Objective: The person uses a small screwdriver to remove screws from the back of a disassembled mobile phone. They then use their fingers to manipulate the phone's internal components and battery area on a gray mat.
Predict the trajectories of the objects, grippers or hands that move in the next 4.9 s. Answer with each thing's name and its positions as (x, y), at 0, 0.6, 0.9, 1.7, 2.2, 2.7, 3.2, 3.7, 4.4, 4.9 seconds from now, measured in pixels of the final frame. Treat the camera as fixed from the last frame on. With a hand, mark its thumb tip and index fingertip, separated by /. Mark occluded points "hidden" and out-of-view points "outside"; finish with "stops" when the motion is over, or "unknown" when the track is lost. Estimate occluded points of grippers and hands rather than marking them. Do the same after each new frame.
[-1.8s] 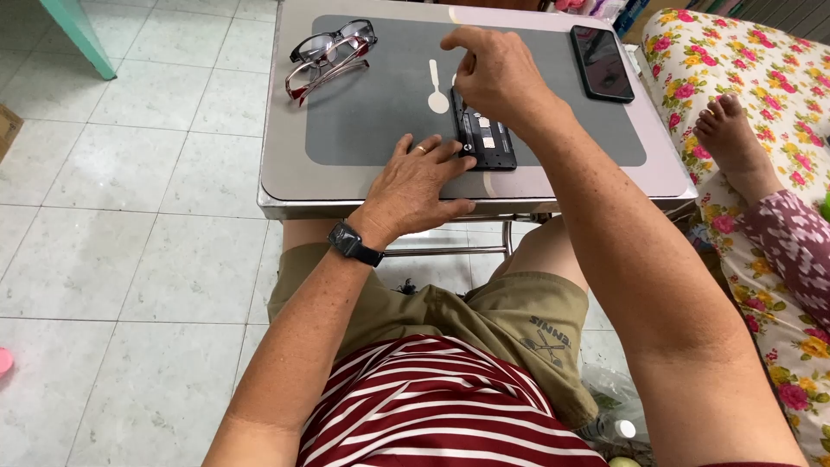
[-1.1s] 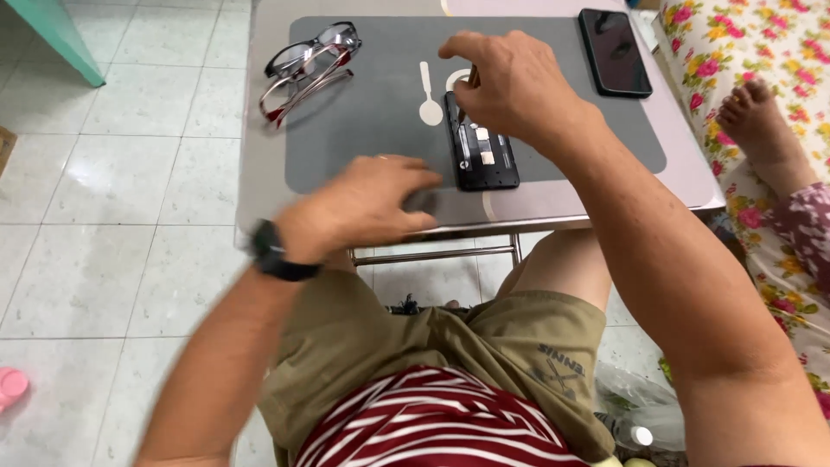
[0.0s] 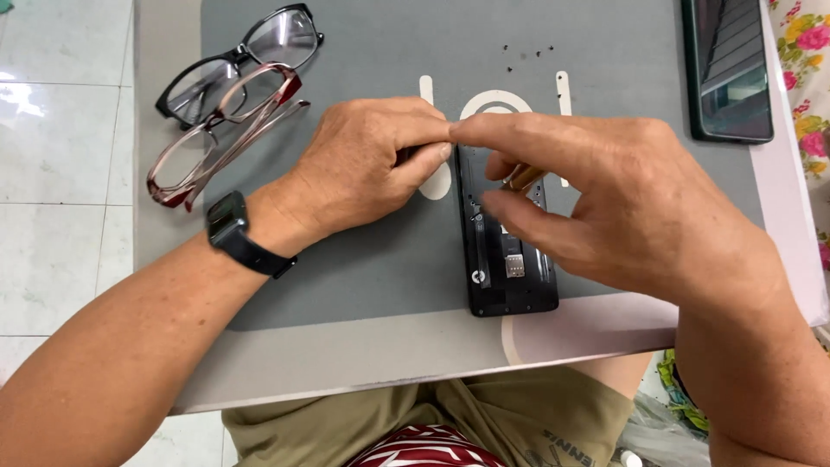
small gold precision screwdriver: (523, 178) (539, 167) (556, 151) (589, 62) (584, 62) (603, 56) (601, 58) (602, 57) (650, 51) (628, 75)
left hand: (435, 142)/(445, 152) (441, 142)/(461, 141) (442, 141)/(459, 140) (450, 88)/(443, 125) (490, 78)/(507, 81) (507, 107)/(512, 76) (510, 87)/(516, 94) (513, 89)/(520, 97) (499, 46)/(504, 49) (432, 103)/(434, 105)
right hand: (500, 190)/(450, 136) (519, 164)/(484, 127) (525, 143)/(518, 91) (598, 32)/(614, 48) (608, 40)/(620, 38) (615, 29)/outside (610, 32)/outside (602, 35)/outside (682, 6)/(703, 24) (665, 67)/(666, 109)

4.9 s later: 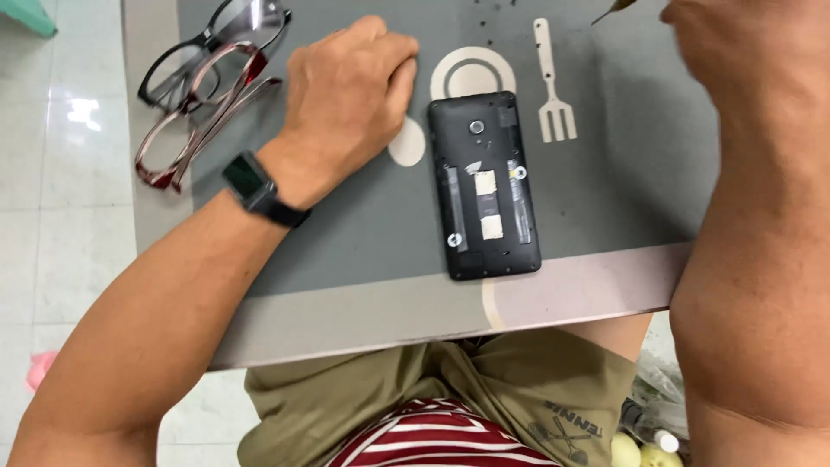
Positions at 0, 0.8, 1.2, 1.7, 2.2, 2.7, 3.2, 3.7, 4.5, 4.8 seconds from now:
small gold precision screwdriver: (619, 5) (647, 264) (642, 286) (545, 290) (534, 277) (460, 277) (459, 267) (458, 268) (456, 271) (460, 263)
left hand: (405, 59)/(409, 62) (374, 204)/(357, 233) (408, 286)/(413, 265) (464, 333)/(450, 235) (463, 338)/(447, 236) (457, 343)/(451, 236) (453, 334)/(447, 233) (444, 311)/(449, 222) (449, 331)/(453, 233) (449, 331)/(452, 233)
right hand: outside/(664, 38) (684, 213)/(713, 185) (676, 247)/(727, 213) (547, 242)/(579, 227) (533, 235)/(552, 219) (482, 252)/(461, 241) (467, 225)/(433, 204) (452, 213)/(425, 198) (469, 224)/(430, 205) (465, 217)/(439, 199)

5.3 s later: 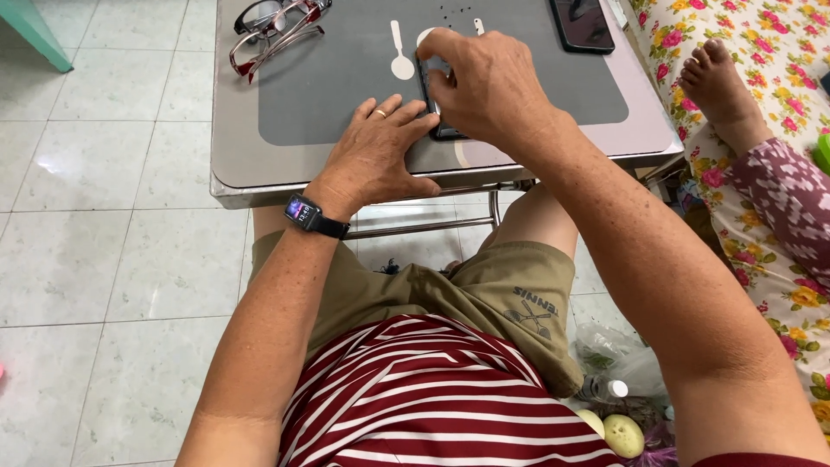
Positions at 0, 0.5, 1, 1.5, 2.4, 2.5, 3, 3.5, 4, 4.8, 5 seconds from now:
right hand: (448, 71)/(432, 62) (459, 86)/(411, 70) (456, 85)/(412, 69) (450, 73)/(439, 57) (445, 74)/(432, 65) (441, 75)/(430, 63) (453, 83)/(428, 57) (456, 89)/(409, 65) (449, 81)/(425, 64) (443, 83)/(434, 58) (457, 82)/(433, 61)

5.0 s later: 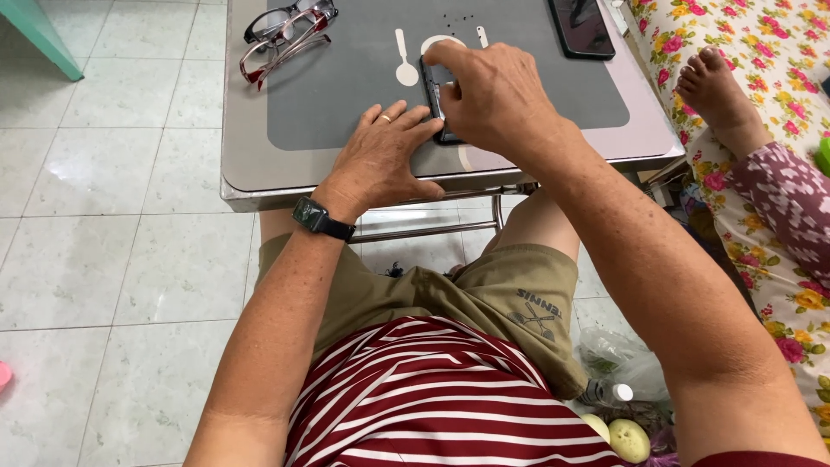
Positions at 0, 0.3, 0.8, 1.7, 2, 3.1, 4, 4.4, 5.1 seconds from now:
right hand: (460, 87)/(438, 66) (461, 87)/(438, 65) (461, 92)/(427, 67) (436, 108)/(432, 59) (458, 84)/(426, 62) (454, 87)/(422, 67) (459, 90)/(425, 59) (453, 92)/(418, 62) (454, 90)/(435, 58)

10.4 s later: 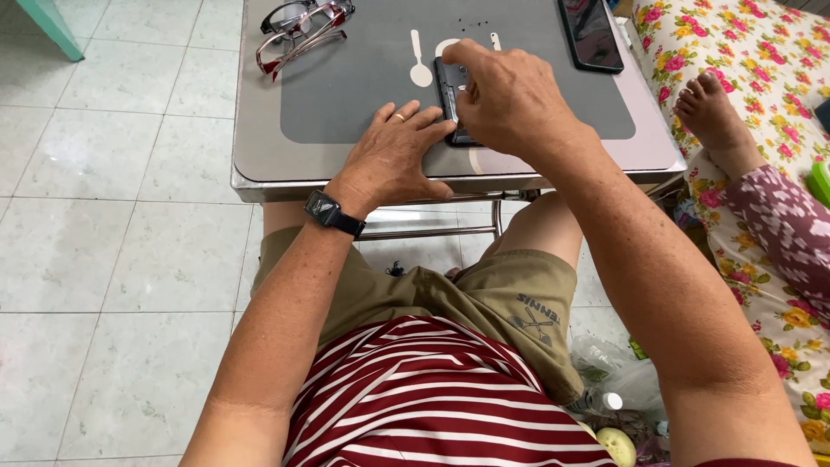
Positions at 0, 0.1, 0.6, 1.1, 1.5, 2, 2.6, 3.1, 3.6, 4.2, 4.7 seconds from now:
right hand: (476, 91)/(451, 64) (472, 91)/(446, 64) (472, 91)/(445, 60) (473, 95)/(439, 73) (465, 95)/(453, 65) (471, 85)/(456, 66) (475, 96)/(433, 73) (471, 94)/(445, 70) (475, 93)/(464, 67) (470, 89)/(466, 64) (480, 90)/(455, 62)

